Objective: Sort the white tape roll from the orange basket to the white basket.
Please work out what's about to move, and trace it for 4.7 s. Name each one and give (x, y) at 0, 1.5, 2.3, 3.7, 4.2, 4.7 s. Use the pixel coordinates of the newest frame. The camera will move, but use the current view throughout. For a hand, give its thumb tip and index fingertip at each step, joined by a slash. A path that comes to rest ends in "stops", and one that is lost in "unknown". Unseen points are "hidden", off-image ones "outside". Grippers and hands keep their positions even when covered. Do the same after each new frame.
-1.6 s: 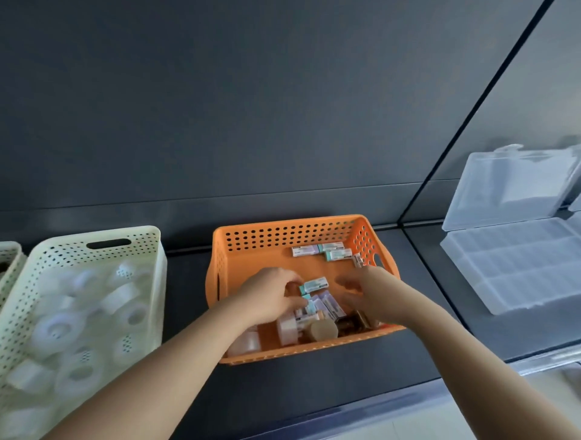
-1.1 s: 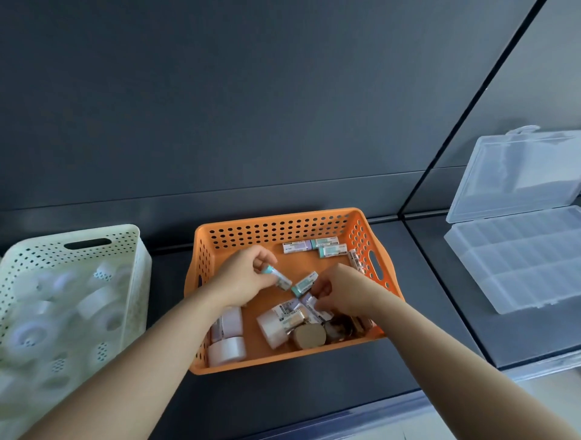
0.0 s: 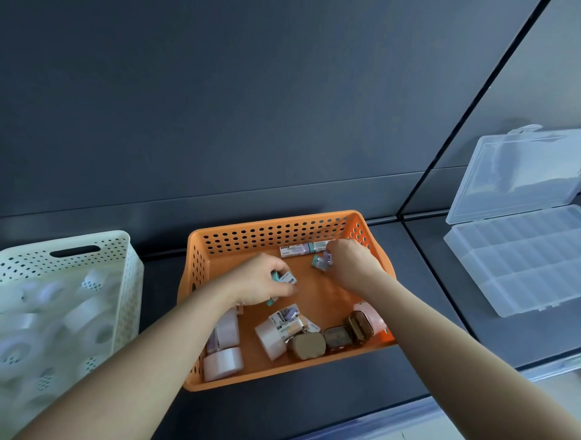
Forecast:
bunch of teal and white erasers: (281, 282) outside outside hidden hidden hidden
bunch of purple and teal erasers: (322, 261) outside outside hidden hidden hidden
bunch of brown pencil sharpeners: (309, 345) hidden hidden hidden (308, 344) (298, 324)
left hand: (299, 287)/(294, 280) outside outside (36, 336)/(65, 312) (313, 334)/(316, 311) (312, 305)/(310, 295)
right hand: (327, 261)/(326, 254) outside outside (153, 334)/(165, 289) (368, 320)/(362, 294) (370, 314)/(367, 298)

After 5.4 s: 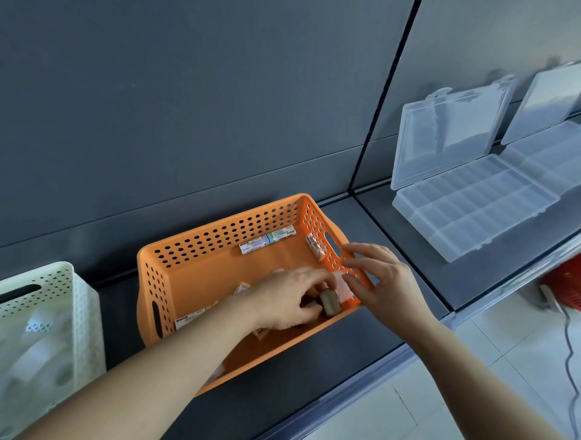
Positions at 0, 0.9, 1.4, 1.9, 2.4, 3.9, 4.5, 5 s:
bunch of brown pencil sharpeners: (313, 301) (291, 265) (246, 271) (255, 265) outside hidden hidden hidden
brown pencil sharpener: (330, 302) (295, 276) (277, 262) (288, 258) (118, 290) hidden hidden hidden
white tape roll: (202, 340) (202, 340) (202, 340) (202, 340) (202, 340) hidden (197, 339) (226, 292)
white tape roll: hidden (228, 319) (228, 319) (228, 319) (228, 319) hidden (214, 324) (266, 277)
white tape roll: (342, 287) (307, 264) (303, 282) (299, 303) stops
left hand: (324, 306)/(337, 280) (320, 275)/(314, 248) (242, 287)/(243, 256) (277, 283)/(259, 251) (39, 346)/outside outside (215, 342)/(195, 326) (241, 296)/(235, 273)
right hand: (344, 277)/(341, 266) (344, 277)/(340, 264) (273, 271)/(258, 241) (283, 271)/(273, 242) (123, 311)/(99, 278) (1, 401)/(14, 345) (228, 321)/(217, 297) (269, 266)/(265, 262)

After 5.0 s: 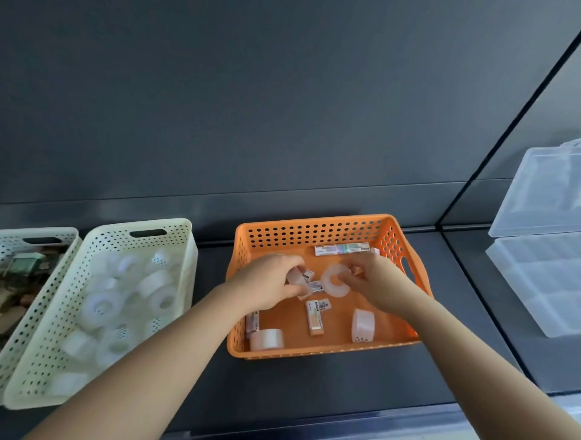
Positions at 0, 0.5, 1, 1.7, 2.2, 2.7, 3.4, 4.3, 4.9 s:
white tape roll: (266, 340) (266, 341) (291, 299) (287, 298) (218, 296) (125, 293) (53, 316) hidden hidden
white tape roll: (297, 281) (286, 298) (284, 265) (284, 265) (290, 267) (133, 286) (13, 313) hidden hidden
white tape roll: (336, 279) (335, 281) (335, 281) (329, 273) (325, 271) (210, 265) (80, 307) hidden hidden
white tape roll: (363, 325) (361, 332) (357, 294) (346, 272) (337, 268) (251, 259) (115, 295) hidden hidden
purple and orange eraser pair: hidden hidden (260, 312) (260, 312) (260, 312) (260, 312) (260, 312) (260, 312) (265, 300)
left hand: (308, 289)/(307, 268) (287, 336)/(285, 326) (290, 296)/(296, 282) (293, 307)/(291, 292) (285, 269)/(280, 266) (158, 304)/(145, 265) (62, 274)/(70, 300) (238, 275)/(246, 255) (278, 284)/(277, 279)
right hand: (339, 272)/(335, 267) (344, 314)/(347, 308) (357, 283)/(345, 265) (339, 271)/(327, 249) (321, 272)/(329, 250) (230, 266)/(238, 254) (117, 294)/(125, 299) (290, 271)/(289, 248) (308, 283)/(315, 279)

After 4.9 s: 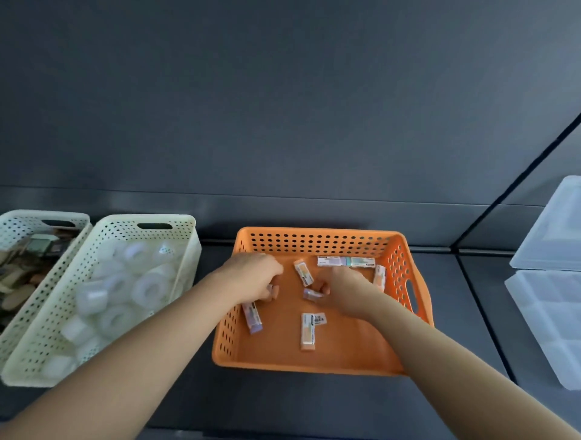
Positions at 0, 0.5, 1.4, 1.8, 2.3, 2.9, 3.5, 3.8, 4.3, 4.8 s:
purple and orange eraser pair: (260, 307) (259, 313) (131, 277) outside outside hidden hidden hidden hidden hidden
purple-sleeved eraser: (313, 295) (320, 304) (205, 267) outside outside outside hidden hidden hidden hidden
orange-sleeved eraser: (308, 331) (308, 331) (186, 283) outside outside outside hidden hidden hidden hidden
left hand: (276, 292)/(274, 286) (260, 331)/(262, 303) (139, 274)/(139, 279) outside outside outside outside outside (228, 346)/(247, 312) (302, 276)/(320, 268)
right hand: (306, 295)/(314, 290) (307, 333)/(308, 308) (183, 283)/(191, 274) outside outside outside outside outside/(37, 341) (308, 420)/(338, 376) (366, 285)/(377, 268)

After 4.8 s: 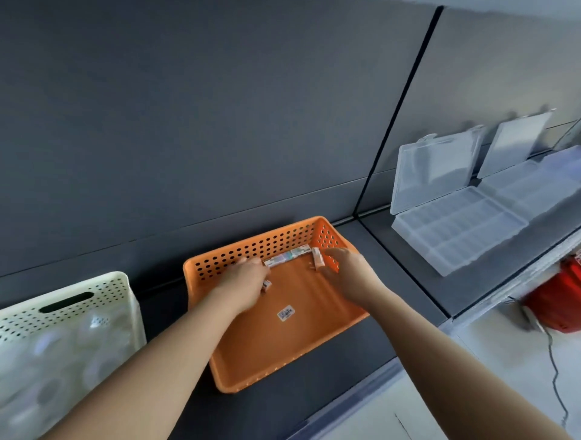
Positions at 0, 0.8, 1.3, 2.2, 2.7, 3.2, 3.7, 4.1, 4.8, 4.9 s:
cream perforated basket of tape rolls: (64, 358) (64, 358) (64, 358) (64, 358) (64, 358) (64, 358) (64, 358) (64, 358) (64, 358) (74, 398)
orange-sleeved eraser: (265, 285) (256, 289) (249, 293) (76, 417) hidden hidden hidden hidden hidden hidden
purple-sleeved eraser: (275, 260) (277, 277) (251, 268) (63, 350) hidden outside outside hidden hidden hidden
orange and teal eraser pair: (317, 258) (307, 276) (292, 265) (145, 304) outside outside outside hidden hidden hidden
left hand: (260, 282)/(271, 269) (272, 280)/(270, 276) (261, 273)/(252, 275) (84, 364)/(80, 362) unknown
right hand: (317, 264)/(318, 248) (316, 274)/(293, 266) (296, 264)/(295, 257) (137, 311)/(144, 310) outside outside outside outside (119, 434)/(155, 375) (134, 422)/(163, 376)

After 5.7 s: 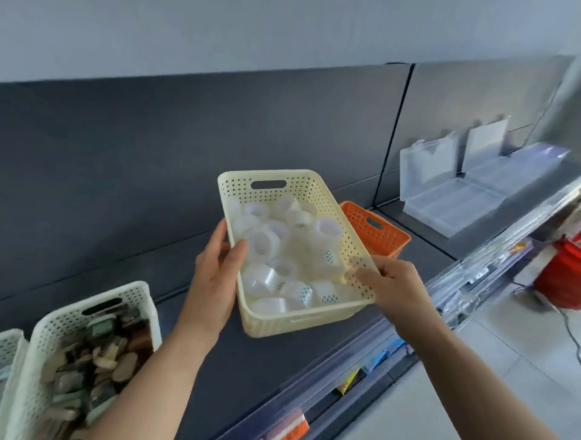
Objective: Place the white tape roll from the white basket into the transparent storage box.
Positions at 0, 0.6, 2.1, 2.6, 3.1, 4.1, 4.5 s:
cream perforated basket of tape rolls: (295, 252) (503, 251) outside (550, 154) (518, 159) (512, 160) (512, 160)
white tape roll: hidden hidden (553, 146) (553, 146) (553, 146) (531, 135) (555, 126)
left hand: (251, 235)/(245, 209) (469, 238)/(478, 211) (576, 156)/(555, 151) (538, 152)/(534, 149) (497, 152)/(495, 156) (505, 153)/(489, 147) (521, 142)/(509, 144)
right hand: (359, 272)/(355, 281) (575, 275)/(556, 282) outside (577, 143)/(569, 149) (545, 152)/(550, 158) (509, 156)/(496, 150) (515, 160)/(499, 153)

